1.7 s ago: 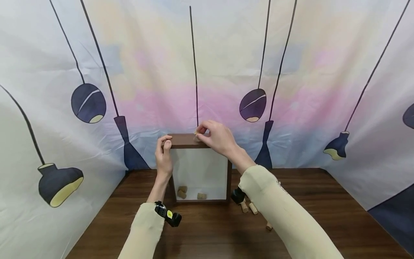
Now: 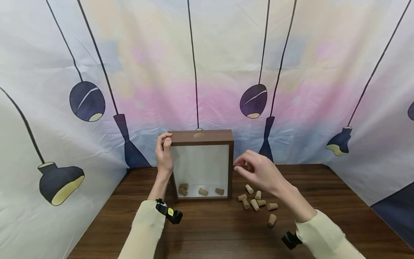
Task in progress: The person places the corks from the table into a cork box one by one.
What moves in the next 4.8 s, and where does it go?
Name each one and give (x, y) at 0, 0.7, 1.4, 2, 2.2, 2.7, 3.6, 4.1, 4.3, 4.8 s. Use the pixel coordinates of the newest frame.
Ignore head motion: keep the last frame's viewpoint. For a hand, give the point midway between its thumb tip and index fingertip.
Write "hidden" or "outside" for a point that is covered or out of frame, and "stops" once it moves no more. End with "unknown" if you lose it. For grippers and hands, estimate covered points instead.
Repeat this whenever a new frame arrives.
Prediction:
brown cork: (272, 220) (272, 220) (272, 220) (268, 215) (268, 213) (270, 212) (269, 209) (269, 202) (267, 199) (265, 186)
right hand: (231, 167) (249, 197) (259, 215) (265, 220) (266, 219) (267, 216) (267, 213) (268, 207) (268, 205) (265, 191)

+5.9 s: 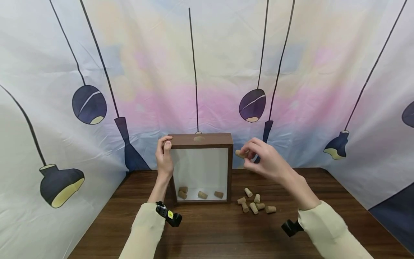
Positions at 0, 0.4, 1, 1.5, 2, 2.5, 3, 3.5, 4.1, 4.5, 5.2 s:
brown cork: (239, 153) (223, 140) (201, 133) (195, 138) (198, 139) (212, 193) stops
right hand: (240, 158) (223, 145) (199, 136) (191, 138) (193, 141) (201, 140) (219, 147) (230, 156) (244, 170) (250, 181) (258, 194)

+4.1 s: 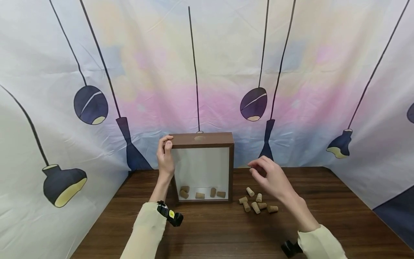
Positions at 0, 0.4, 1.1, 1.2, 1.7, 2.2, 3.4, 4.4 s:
brown cork: (273, 209) (273, 209) (273, 209) (273, 209) (273, 209) (271, 209) (270, 203) (262, 189)
right hand: (245, 169) (251, 180) (260, 193) (260, 195) (264, 202) (265, 208) (265, 201) (260, 191)

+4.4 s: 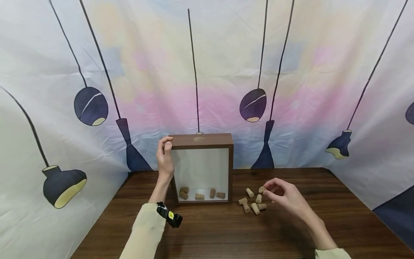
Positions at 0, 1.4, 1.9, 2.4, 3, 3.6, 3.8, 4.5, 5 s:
brown cork: (262, 190) (222, 138) (202, 135) (193, 136) (209, 161) (224, 188) stops
right hand: (259, 191) (217, 139) (198, 134) (189, 135) (194, 139) (216, 140) (224, 142) (240, 168) (251, 184)

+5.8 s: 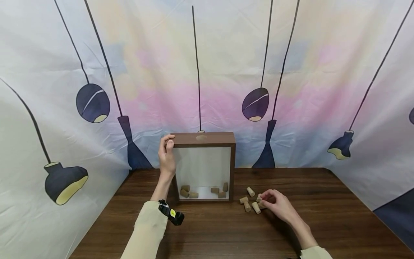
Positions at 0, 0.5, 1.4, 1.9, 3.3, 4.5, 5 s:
brown cork: (262, 206) (262, 206) (262, 206) (261, 203) (259, 186) (235, 146) (219, 137)
right hand: (256, 200) (258, 204) (258, 206) (259, 202) (257, 187) (233, 147) (216, 137)

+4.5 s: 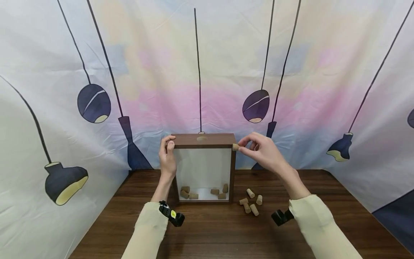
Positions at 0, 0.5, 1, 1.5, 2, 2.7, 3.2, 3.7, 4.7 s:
brown cork: (236, 147) (220, 138) (205, 135) (201, 135) (218, 187) stops
right hand: (234, 149) (217, 138) (202, 136) (198, 136) (214, 136) (242, 147) (249, 166) (252, 184) (255, 198)

